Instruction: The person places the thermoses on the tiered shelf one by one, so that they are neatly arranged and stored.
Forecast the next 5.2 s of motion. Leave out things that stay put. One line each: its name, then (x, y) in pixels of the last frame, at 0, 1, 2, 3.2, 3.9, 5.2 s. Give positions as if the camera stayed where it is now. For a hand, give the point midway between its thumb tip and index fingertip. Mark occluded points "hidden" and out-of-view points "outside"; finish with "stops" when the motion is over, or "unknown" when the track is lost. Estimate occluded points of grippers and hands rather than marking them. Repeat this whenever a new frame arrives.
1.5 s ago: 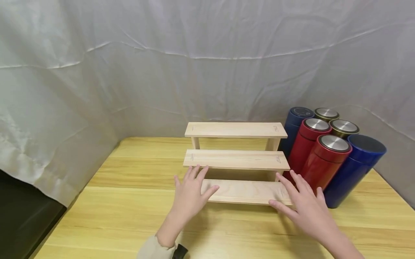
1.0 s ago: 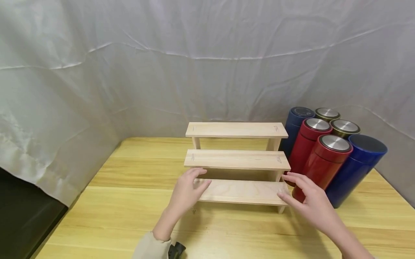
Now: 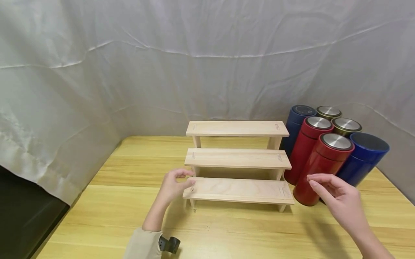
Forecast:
glossy blue thermos: (356, 167) (356, 167) (356, 167) (357, 170) (372, 168) (339, 156)
right hand: (311, 182) (360, 177) (367, 163) (356, 169) (372, 164) (342, 154)

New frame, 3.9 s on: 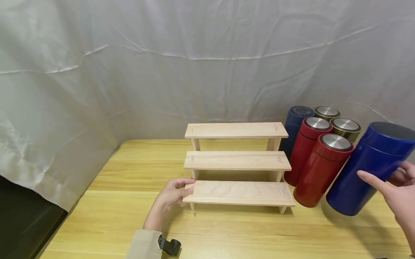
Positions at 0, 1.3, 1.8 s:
glossy blue thermos: (372, 168) (339, 157) (313, 153)
right hand: (372, 164) (341, 155) (317, 148)

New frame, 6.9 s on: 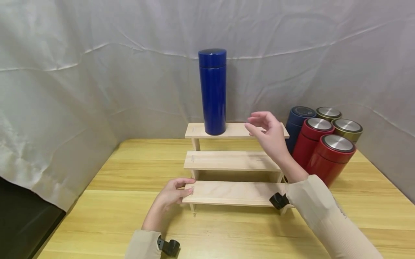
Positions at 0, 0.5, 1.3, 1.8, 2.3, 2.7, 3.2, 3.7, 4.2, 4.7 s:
right hand: (250, 120) (264, 134) (289, 158) (309, 170) (335, 176) (348, 173) (336, 171) (329, 172) (331, 173) (335, 167)

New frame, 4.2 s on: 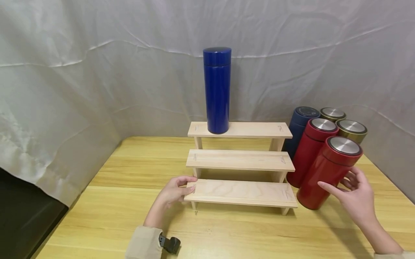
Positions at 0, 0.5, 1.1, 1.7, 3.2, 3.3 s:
red thermos with silver top: (329, 173) (338, 166) (345, 150) (337, 138) (285, 93) (282, 91)
right hand: (334, 174) (339, 167) (345, 153) (338, 138) (288, 90) (284, 88)

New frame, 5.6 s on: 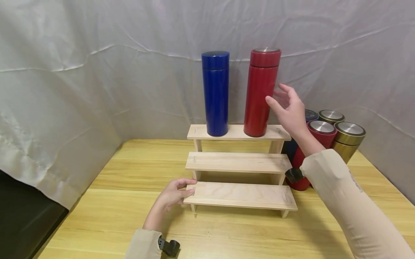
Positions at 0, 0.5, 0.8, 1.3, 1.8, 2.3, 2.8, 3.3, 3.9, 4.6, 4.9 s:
gold thermos with silver top: (342, 151) (342, 151) (342, 151) (342, 151) (342, 151) (342, 151) (342, 151) (342, 151) (337, 157) (338, 160) (341, 160)
right hand: (274, 91) (286, 105) (295, 112) (304, 123) (318, 135) (338, 148) (355, 154) (354, 149) (343, 153) (344, 153) (348, 155)

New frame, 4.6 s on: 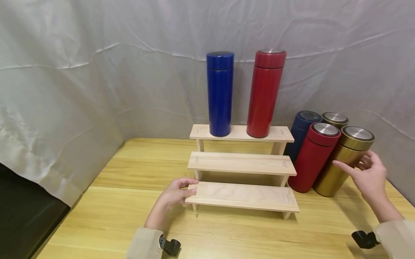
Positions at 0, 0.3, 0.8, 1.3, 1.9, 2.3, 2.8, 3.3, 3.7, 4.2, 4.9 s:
gold thermos with silver top: (343, 162) (347, 163) (352, 165) (351, 162) (339, 154) (330, 150) (316, 144) (293, 138) (272, 135) (252, 129) (229, 129)
right hand: (347, 156) (351, 157) (356, 161) (354, 159) (343, 149) (335, 144) (321, 138) (298, 133) (278, 131) (258, 126) (233, 125)

